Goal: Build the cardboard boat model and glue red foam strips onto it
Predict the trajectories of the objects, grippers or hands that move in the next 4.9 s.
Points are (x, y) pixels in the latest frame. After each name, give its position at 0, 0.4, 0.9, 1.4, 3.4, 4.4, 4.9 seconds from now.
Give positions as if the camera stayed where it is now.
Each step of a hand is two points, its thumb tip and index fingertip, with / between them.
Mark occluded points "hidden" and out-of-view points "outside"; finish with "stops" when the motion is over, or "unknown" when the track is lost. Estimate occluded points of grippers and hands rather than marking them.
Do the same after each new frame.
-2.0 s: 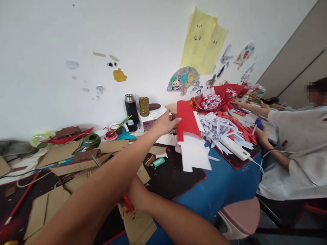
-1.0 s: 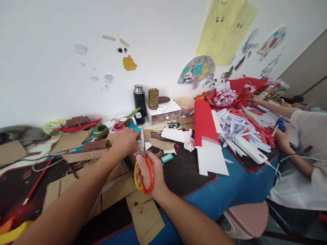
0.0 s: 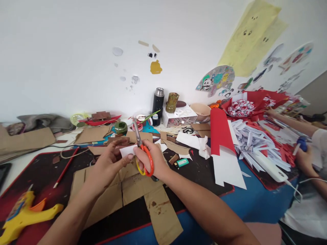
scissors with orange and yellow handles: (142, 150) (138, 159) (142, 157) (145, 156) hidden (138, 168) (138, 166)
small red piece with white backing: (128, 152) (127, 151) (127, 152) (134, 156) (111, 143) (114, 145) (114, 144)
left hand: (134, 153)/(130, 142) (128, 148)/(123, 154) (119, 149)/(125, 149) (126, 153)/(133, 151) (118, 146)/(108, 143) (122, 147)/(113, 143) (121, 146)/(113, 142)
right hand: (128, 148)/(137, 151) (124, 159)/(132, 161) (129, 156)/(137, 161) (134, 153)/(139, 158) unknown

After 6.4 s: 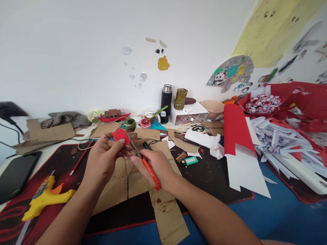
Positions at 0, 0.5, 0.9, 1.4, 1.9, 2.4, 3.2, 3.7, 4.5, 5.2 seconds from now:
scissors with orange and yellow handles: (142, 160) (141, 161) (141, 161) (140, 161) (139, 162) (142, 159) (144, 158) (144, 158) (145, 157) (152, 148)
small red piece with white backing: (121, 135) (120, 135) (119, 136) (118, 136) (119, 137) (126, 140) (130, 142) (130, 142) (130, 142) (137, 143)
left hand: (127, 139)/(120, 136) (127, 139)/(121, 137) (126, 139)/(119, 137) (127, 141)/(120, 139) (126, 140)/(119, 139) (133, 143)/(127, 139) (138, 146)/(133, 141) (139, 146)/(134, 143) (139, 146)/(134, 142) (142, 149)/(136, 154)
right hand: (128, 159)/(140, 167) (129, 160)/(143, 167) (125, 163)/(140, 167) (121, 170)/(138, 169) (121, 170)/(136, 169) (126, 161)/(138, 166) (128, 157)/(136, 163) (128, 156)/(137, 164) (128, 155)/(140, 164) (141, 141)/(146, 149)

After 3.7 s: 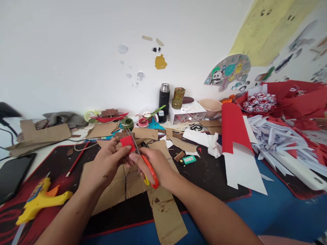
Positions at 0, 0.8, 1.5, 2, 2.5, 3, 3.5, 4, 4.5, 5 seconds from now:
scissors with orange and yellow handles: (142, 158) (142, 157) (149, 148) (149, 149) (149, 148) (148, 149) (145, 152) (145, 150) (153, 143) (153, 144)
small red piece with white backing: (127, 142) (128, 142) (134, 143) (136, 146) (136, 149) (133, 150) (131, 144) (122, 138) (95, 129) (106, 134)
left hand: (137, 146)/(132, 143) (136, 146)/(132, 142) (139, 149)/(134, 154) (137, 147)/(134, 154) (134, 146)/(131, 155) (136, 153)/(136, 154) (135, 149)/(132, 156) (126, 140)/(126, 148) (99, 131)/(99, 136) (110, 135)/(110, 141)
right hand: (126, 157)/(135, 164) (126, 155)/(137, 165) (138, 141)/(144, 149) (137, 146)/(143, 152) (138, 144)/(143, 150) (136, 146)/(141, 149) (132, 151)/(140, 156) (137, 143)/(136, 152) (163, 126)/(140, 145) (159, 124)/(141, 142)

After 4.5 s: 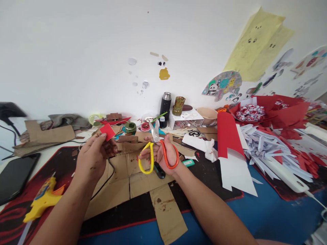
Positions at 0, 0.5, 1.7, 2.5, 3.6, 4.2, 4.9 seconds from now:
small red piece with white backing: (107, 131) (117, 136) (142, 174) (142, 174) (142, 176) (141, 166) (140, 153)
left hand: (109, 133)/(108, 138) (119, 137)/(117, 143) (121, 147)/(122, 138) (122, 146)/(121, 135) (140, 168)/(140, 166) (140, 172)/(143, 169) (139, 157)/(142, 154)
right hand: (166, 130)/(144, 147) (163, 129)/(145, 145) (157, 132)/(143, 146) (154, 138)/(140, 148) stops

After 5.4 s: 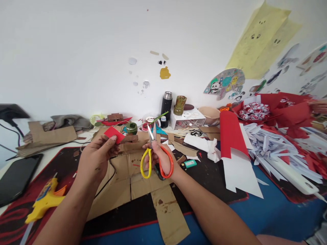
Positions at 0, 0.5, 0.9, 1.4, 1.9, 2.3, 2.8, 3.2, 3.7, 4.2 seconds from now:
scissors with orange and yellow handles: (154, 150) (154, 151) (153, 151) (151, 152) (147, 157) (145, 161) stops
small red piece with white backing: (114, 135) (102, 131) (100, 130) (104, 129) (121, 134) (127, 137) (130, 138) stops
left hand: (119, 136)/(114, 139) (108, 132)/(105, 137) (108, 133)/(103, 136) (111, 133)/(106, 136) (124, 139)/(121, 143) (129, 140)/(127, 149) (132, 142)/(131, 150) stops
right hand: (153, 139)/(141, 148) (151, 141)/(141, 150) (149, 142)/(141, 151) (146, 145)/(141, 154) (136, 157)/(142, 165) (133, 162)/(139, 169) stops

